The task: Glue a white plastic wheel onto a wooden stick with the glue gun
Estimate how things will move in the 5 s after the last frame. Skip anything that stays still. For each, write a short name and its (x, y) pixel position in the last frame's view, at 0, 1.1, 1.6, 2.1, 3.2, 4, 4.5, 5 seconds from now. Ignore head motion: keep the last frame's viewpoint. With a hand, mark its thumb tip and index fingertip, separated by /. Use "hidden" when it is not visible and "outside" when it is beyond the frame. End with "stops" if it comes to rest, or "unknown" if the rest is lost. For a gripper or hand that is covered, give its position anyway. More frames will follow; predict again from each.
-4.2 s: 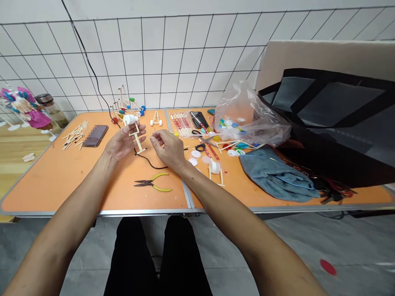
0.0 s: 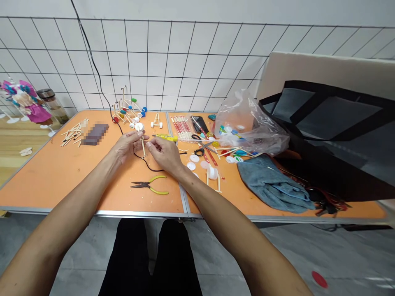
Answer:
wooden stick frame with white wheel: (142, 138) (142, 138) (144, 136) (146, 134) (155, 129) (158, 130) (160, 131) (135, 122)
left hand: (147, 131)/(143, 132) (146, 130)/(143, 131) (149, 131)/(146, 131) (151, 135)/(150, 132) (153, 140)/(150, 138) (158, 145)/(150, 144) (159, 143)/(150, 142) (132, 132)/(130, 131)
right hand: (146, 143)/(148, 149) (145, 144)/(149, 148) (142, 146)/(148, 150) (145, 143)/(150, 148) (150, 137)/(154, 143) (147, 134)/(152, 141) (146, 134)/(153, 141) (151, 135)/(154, 139)

